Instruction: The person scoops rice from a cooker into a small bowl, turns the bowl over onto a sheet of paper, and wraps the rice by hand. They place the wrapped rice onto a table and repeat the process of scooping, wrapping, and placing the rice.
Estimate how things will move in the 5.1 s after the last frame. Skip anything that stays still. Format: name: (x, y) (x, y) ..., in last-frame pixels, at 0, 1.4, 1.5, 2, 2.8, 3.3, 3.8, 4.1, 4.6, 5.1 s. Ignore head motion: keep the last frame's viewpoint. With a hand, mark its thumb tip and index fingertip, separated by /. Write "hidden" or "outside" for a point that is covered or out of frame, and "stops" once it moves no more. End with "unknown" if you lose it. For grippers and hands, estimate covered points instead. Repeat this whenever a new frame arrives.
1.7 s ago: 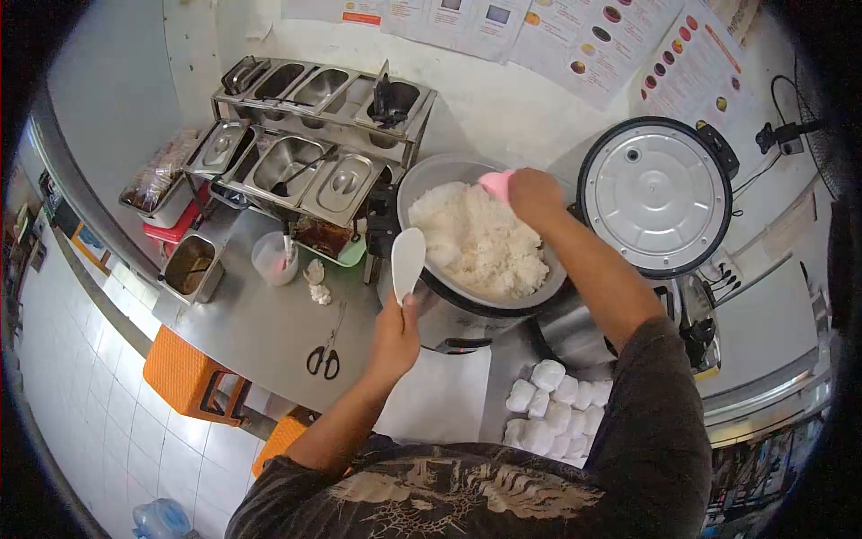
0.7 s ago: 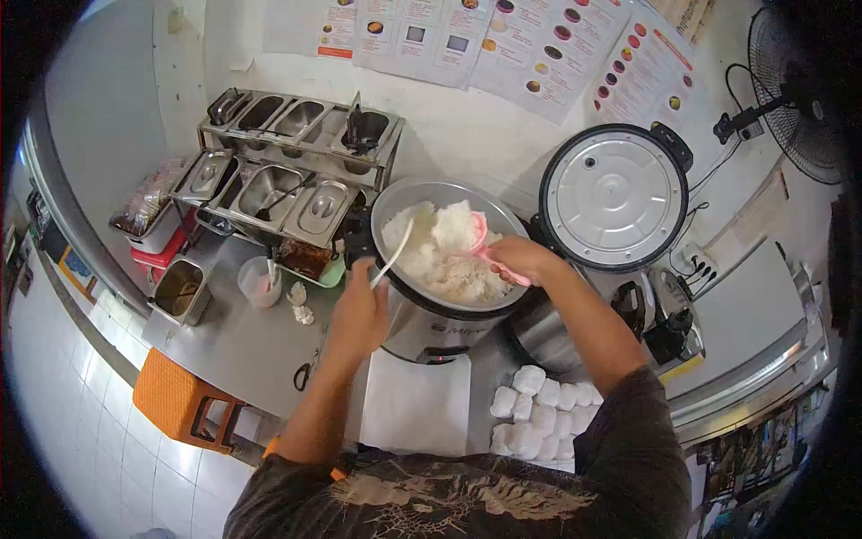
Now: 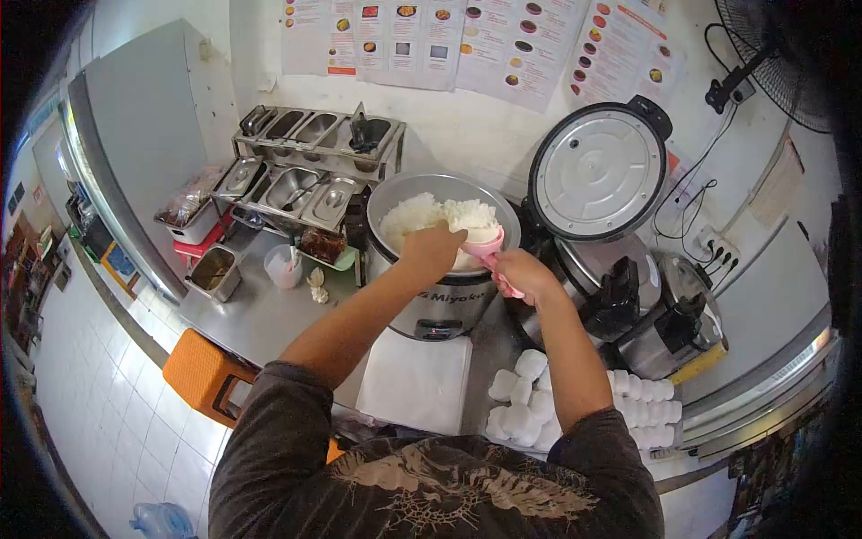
pink plastic scoop bowl: (488, 247) (478, 244) (483, 251) (426, 361) (485, 352) stops
white rice paddle: (474, 234) (442, 199) (432, 220) (413, 236) stops
white wrapping paper sheet: (415, 383) (415, 383) (415, 383) (415, 383) (415, 383) (414, 381) (411, 388) (409, 387) (396, 390) (404, 383)
molded portion of rice: (473, 220) (479, 236) (485, 246) (453, 308) (411, 382) (411, 382) (411, 382) (411, 382) hidden hidden
left hand: (447, 249)/(459, 237) (427, 226)/(432, 212) (424, 230)/(423, 215) (369, 405)/(378, 385) (380, 389)/(380, 387) (377, 389)/(378, 377) (373, 406)/(374, 406) (371, 385)/(367, 385) (385, 348)/(384, 336) (383, 385)/(381, 384)
right hand: (491, 267)/(488, 272) (490, 267)/(484, 274) (501, 287)/(493, 291) (456, 385)/(450, 359) (482, 373)/(497, 353) (430, 410)/(431, 403) (443, 418)/(448, 414) (450, 395)/(455, 390) (401, 422)/(405, 397) (411, 377)/(399, 360)

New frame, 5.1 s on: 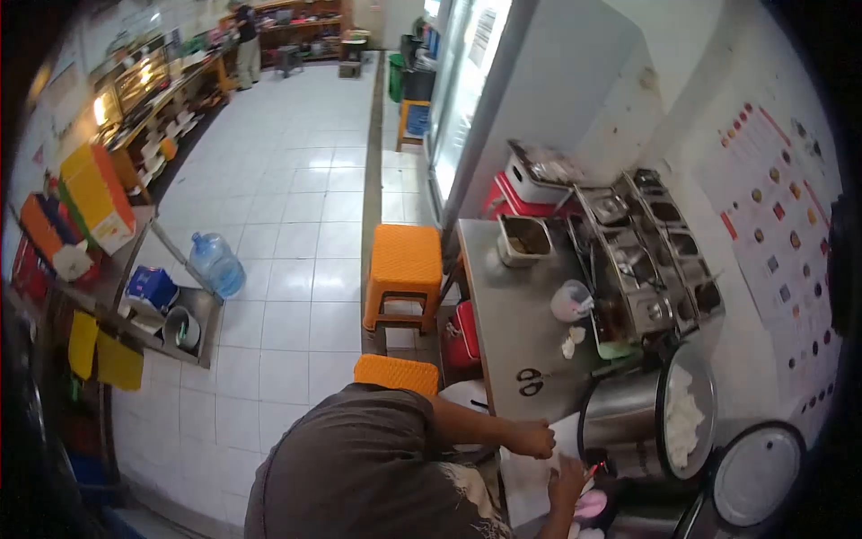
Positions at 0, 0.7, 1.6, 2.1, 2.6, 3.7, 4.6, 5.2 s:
white wrapping paper sheet: (539, 469) (528, 472) (534, 484) (529, 484) (530, 485) (529, 488) (529, 466) (526, 492)
left hand: (536, 458)/(535, 456) (505, 478)/(531, 461) (532, 471)/(538, 468) (509, 477)/(519, 474) (509, 485)/(520, 478) (529, 471)/(537, 475) (527, 460)/(538, 450) (520, 493)/(544, 471)
right hand: (553, 474)/(563, 457) (510, 489)/(539, 494) (533, 501)/(541, 497) (517, 508)/(530, 499) (530, 502)/(533, 499) (531, 505)/(540, 499) (542, 477)/(539, 471) (534, 503)/(540, 487)

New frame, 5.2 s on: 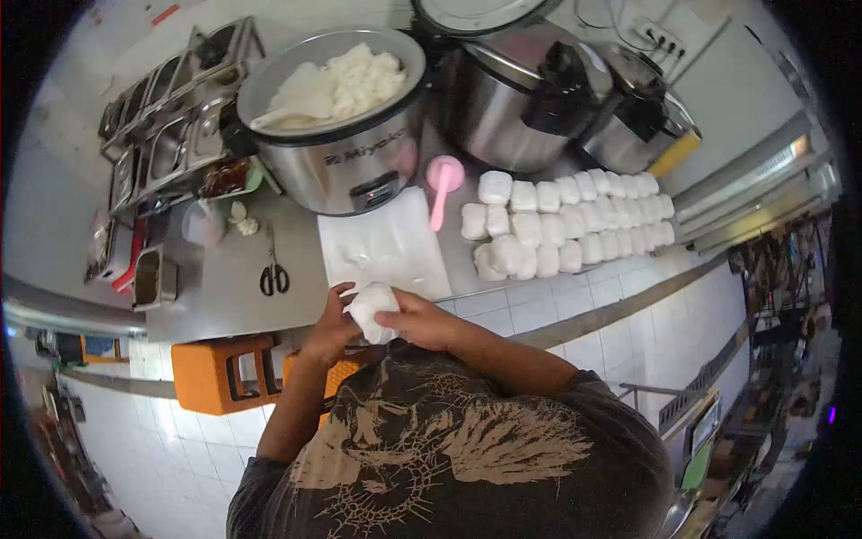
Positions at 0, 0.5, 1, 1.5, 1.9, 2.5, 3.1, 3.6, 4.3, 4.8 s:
pink plastic scoop bowl: (444, 179) (444, 179) (444, 179) (444, 179) (444, 179) (444, 179) (487, 159) (521, 194) (518, 205) (519, 203)
white wrapping paper sheet: (373, 311) (538, 258) (541, 259) (537, 248) stops
white wrapped rice packet: (474, 221) (474, 221) (474, 221) (474, 221) (474, 221) (474, 221) (474, 221) (473, 192) (529, 133) (529, 133)
left hand: (371, 322)/(354, 283) (467, 289)/(457, 283) (509, 259)/(489, 252) (503, 252)/(494, 247) (507, 250)/(494, 253) (437, 231)/(432, 214) (283, 109)/(285, 95) (485, 216)/(470, 200) (496, 218)/(473, 205) (496, 209)/(486, 208)
right hand: (377, 316)/(365, 297) (536, 257)/(548, 251) (536, 285)/(550, 261) (532, 274)/(543, 247) (535, 279)/(539, 250) (487, 243)/(488, 211) (494, 190)/(502, 176) (532, 192)/(529, 176) (541, 201)/(538, 190) (539, 205)/(534, 191)

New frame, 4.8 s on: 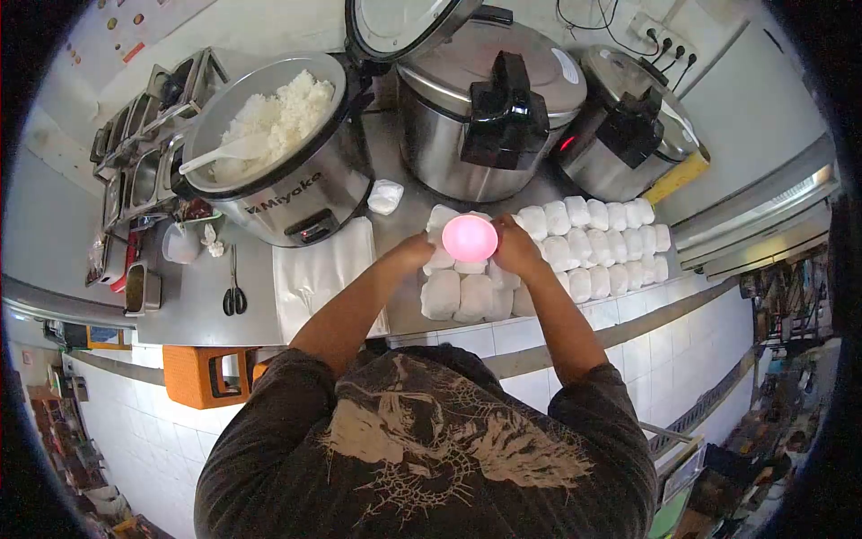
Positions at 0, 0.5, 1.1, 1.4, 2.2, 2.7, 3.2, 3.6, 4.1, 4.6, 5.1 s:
pink plastic scoop bowl: (470, 239) (460, 206) (466, 208) (475, 203) (496, 204) (578, 244) (486, 231) (280, 107) (253, 101) (250, 156) (268, 116)
white rice paddle: (232, 151) (232, 151) (232, 151) (232, 151) (232, 151) (232, 151) (232, 151) (226, 133) (188, 183) (191, 176) (225, 140)
white wrapped rice packet: (385, 197) (379, 186) (422, 193) (443, 202) (449, 213) stops
left hand: (439, 247)/(434, 243) (407, 219)/(403, 206) (419, 188)/(423, 192) (449, 213)/(438, 212) (438, 197)/(429, 194) (444, 209)/(436, 186) (260, 124)/(259, 104) (204, 150)/(206, 143) (187, 215)/(197, 211) (189, 207)/(198, 205) (205, 190)/(218, 153)
right hand: (489, 244)/(485, 228) (470, 226)/(469, 211) (473, 228)/(473, 217) (475, 225)/(477, 213) (496, 221)/(500, 207) (546, 261)/(547, 255) (486, 263)/(480, 252) (308, 103)/(310, 71) (252, 95)/(263, 91) (252, 146)/(249, 145) (261, 146)/(259, 155)

